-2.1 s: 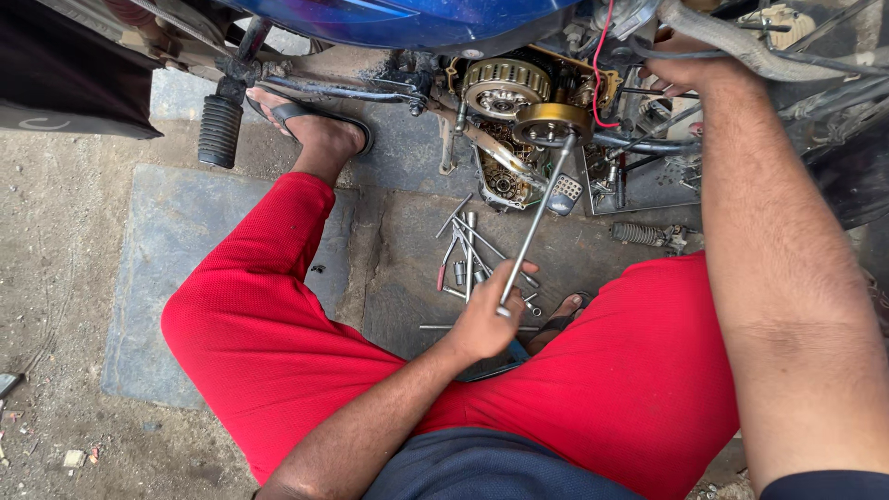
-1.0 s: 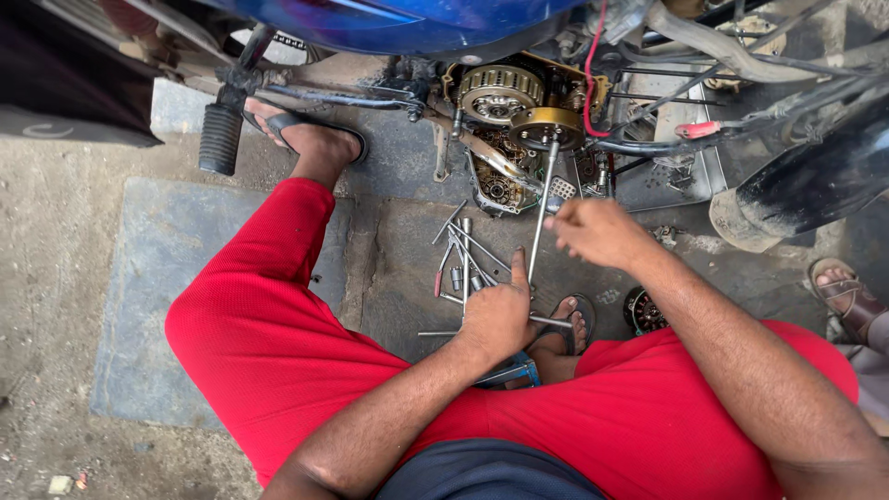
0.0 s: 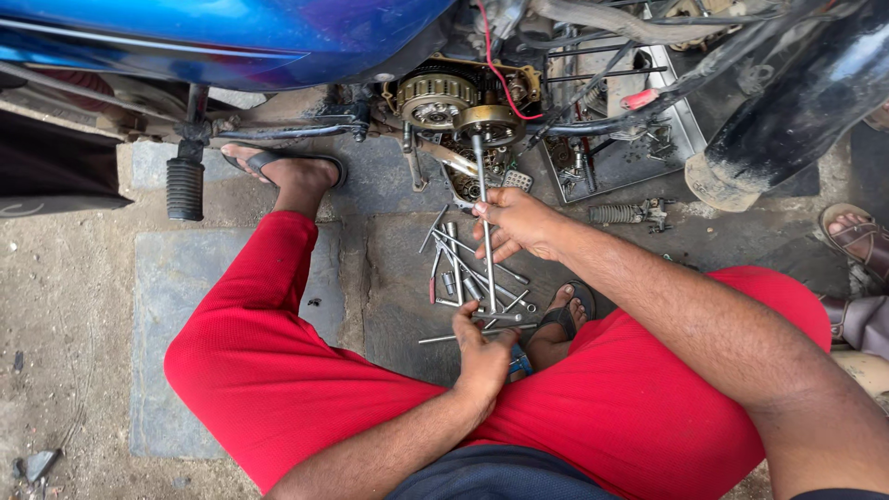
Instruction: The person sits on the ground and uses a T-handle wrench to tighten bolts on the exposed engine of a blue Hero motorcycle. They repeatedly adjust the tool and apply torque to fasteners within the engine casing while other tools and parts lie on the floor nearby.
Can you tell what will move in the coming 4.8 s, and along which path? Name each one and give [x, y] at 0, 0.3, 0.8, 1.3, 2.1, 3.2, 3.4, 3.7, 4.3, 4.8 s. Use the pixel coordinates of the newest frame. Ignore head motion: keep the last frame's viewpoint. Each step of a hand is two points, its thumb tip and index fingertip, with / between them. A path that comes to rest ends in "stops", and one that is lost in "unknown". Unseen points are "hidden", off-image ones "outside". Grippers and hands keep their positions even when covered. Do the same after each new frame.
left hand: [510, 325]/[479, 302] [523, 316]/[494, 296] [503, 301]/[486, 284] [495, 288]/[490, 284] [488, 278]/[484, 273] [490, 285]/[488, 277] [491, 285]/[491, 279] [490, 285]/[490, 278] [491, 287]/[489, 281] [468, 284]/[494, 277]
right hand: [476, 208]/[472, 215] [481, 212]/[475, 220] [482, 206]/[479, 212] [483, 197]/[473, 204] [562, 96]/[588, 38] [552, 116]/[581, 52] [553, 115]/[583, 53] [552, 119]/[580, 52] [547, 132]/[571, 67] [505, 238]/[512, 233]

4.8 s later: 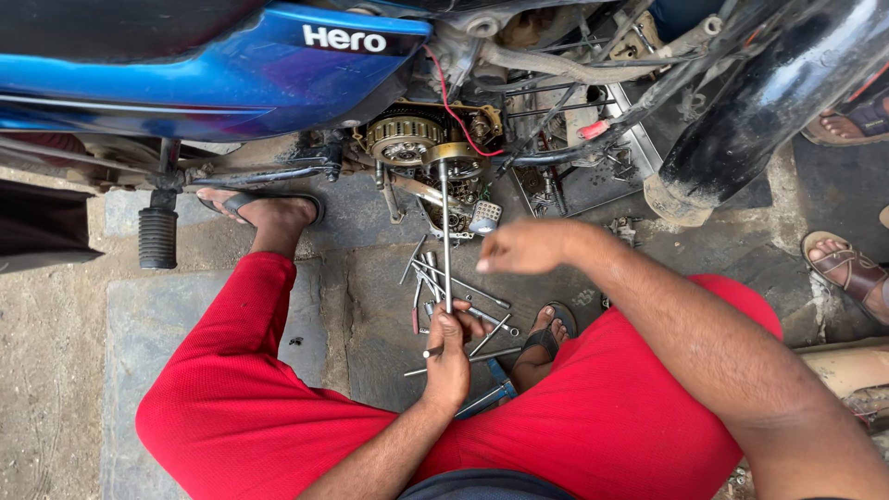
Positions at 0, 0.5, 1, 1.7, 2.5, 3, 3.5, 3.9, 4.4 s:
long steel T-handle wrench: [447, 257] [455, 256] [460, 254] [448, 258] [457, 254] [471, 254] [480, 251] stops
left hand: [445, 314]/[471, 305] [473, 322]/[456, 288] [487, 325]/[459, 297] [465, 402]/[436, 312] [442, 289]/[453, 289] [457, 276]/[475, 289] [484, 275]/[487, 286] [480, 263]/[498, 271] [494, 287]/[511, 318]
right hand: [478, 267]/[486, 261] [452, 311]/[446, 311] [460, 297]/[444, 302] [462, 342]/[473, 342] [459, 278]/[451, 291] [473, 273]/[466, 292] [479, 286]/[478, 290] [480, 276]/[469, 279] [483, 263]/[477, 262]

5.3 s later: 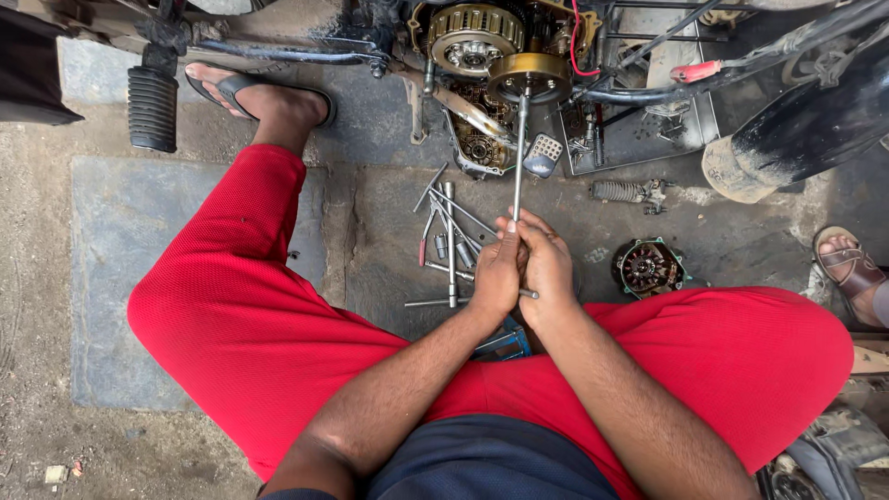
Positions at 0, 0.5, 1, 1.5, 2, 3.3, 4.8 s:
long steel T-handle wrench: [518, 190] [517, 185] [511, 189] [510, 187] [527, 206] [511, 187] [507, 192]
dark grey rag: hidden [358, 445] [538, 365] [530, 279] [522, 281] [496, 273] [496, 269]
left hand: [512, 226]/[519, 267] [514, 214]/[516, 254] [507, 215]/[506, 261] [502, 224]/[506, 266] [527, 271]/[511, 272] [518, 235]/[501, 218] [518, 307]/[479, 281]
right hand: [520, 227]/[510, 212] [389, 452]/[358, 458] [579, 341]/[541, 331] [505, 274]/[519, 243] [525, 291]/[514, 267] [491, 256]/[485, 253] [499, 305]/[491, 289]

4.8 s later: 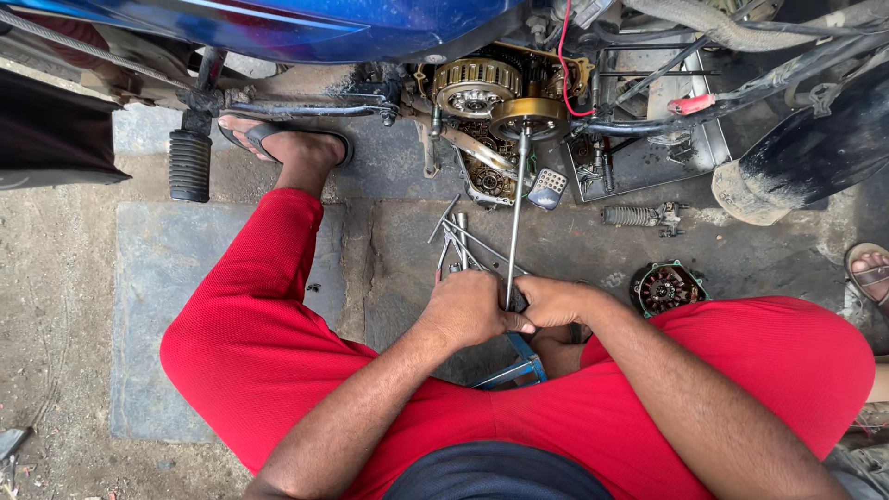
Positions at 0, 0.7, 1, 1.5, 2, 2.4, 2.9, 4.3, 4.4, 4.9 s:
dark grey rag: [511, 297] [515, 299] [505, 296] [486, 297] [514, 308] [508, 346] [521, 319] [519, 278] [524, 274] [510, 296]
left hand: [529, 337]/[490, 312] [511, 285]/[489, 297] [505, 321]/[513, 269] [502, 328]/[493, 307] [491, 321]/[504, 298] [503, 332]/[515, 303] [501, 316]/[494, 277] [501, 321]/[502, 259] [501, 320]/[501, 253] [500, 315]/[519, 267]
right hand: [513, 334]/[505, 318] [507, 329]/[494, 314] [510, 330]/[500, 306] [519, 321]/[518, 309] [544, 298]/[536, 295] [517, 291]/[497, 319] [533, 268]/[504, 273] [515, 290]/[509, 267] [509, 282]/[499, 265] [505, 312]/[529, 314]

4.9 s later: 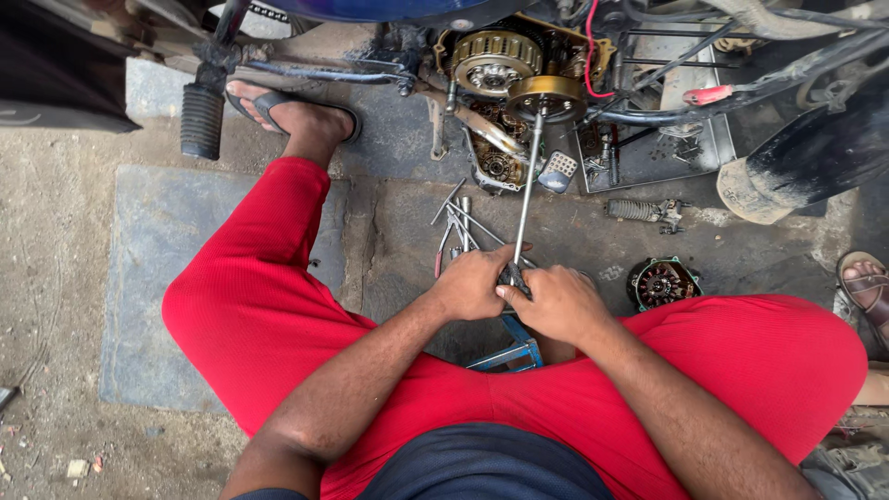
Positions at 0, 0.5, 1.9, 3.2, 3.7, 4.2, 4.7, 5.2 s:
dark grey rag: [513, 278] [517, 284] [532, 285] [492, 252] [486, 267] [515, 258] [526, 246] [508, 252]
left hand: [502, 295]/[523, 249] [508, 293]/[520, 227] [542, 246]/[521, 236] [483, 263]/[483, 253] [477, 278]/[472, 284] [517, 315]/[515, 293] [535, 306]/[549, 282] [528, 267]/[480, 237]
right hand: [506, 293]/[530, 298] [520, 241]/[507, 258] [533, 238]/[524, 246] [513, 211]/[510, 223] [511, 223]/[504, 235] [520, 206]/[502, 226] [529, 203]/[511, 226] [527, 202]/[511, 218]

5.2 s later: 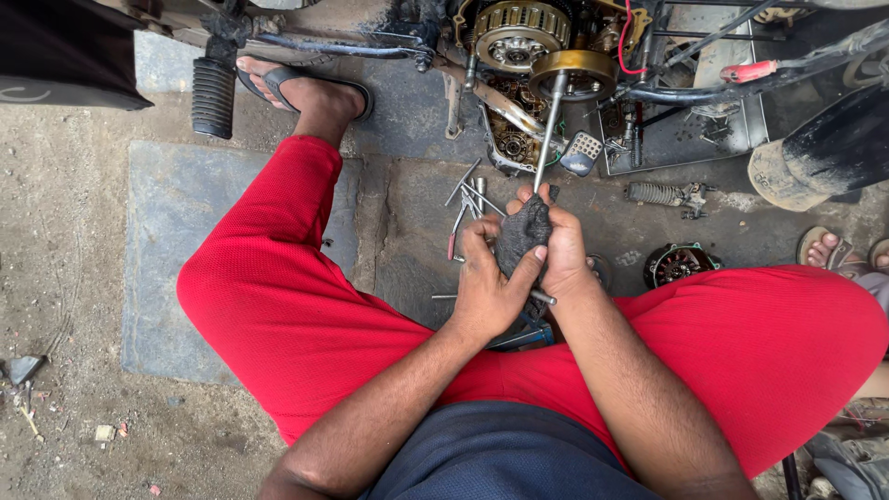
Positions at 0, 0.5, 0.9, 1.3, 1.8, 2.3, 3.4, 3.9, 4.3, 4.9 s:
long steel T-handle wrench: [539, 175] [538, 177] [538, 179] [540, 178] [536, 184] [544, 199] [534, 186] [537, 187] [529, 173] [516, 170]
dark grey rag: [524, 236] [537, 257] [536, 248] [535, 231] [541, 190] [552, 130] [534, 260] [540, 260] [523, 253] [508, 245]
left hand: [545, 253]/[496, 221] [518, 228]/[537, 228] [516, 227]/[542, 244] [547, 254]/[540, 233] [541, 141]/[554, 135] [546, 82]/[535, 98] [553, 253]/[510, 222] [542, 263]/[515, 236] [533, 263]/[504, 234] [529, 241]/[498, 220]
right hand: [545, 185]/[528, 201] [556, 211]/[543, 204] [531, 261]/[532, 224] [493, 294]/[495, 295] [514, 260]/[551, 222] [545, 270]/[527, 245] [552, 257]/[508, 252] [570, 319]/[575, 309] [535, 257]/[533, 247] [694, 87]/[665, 73]

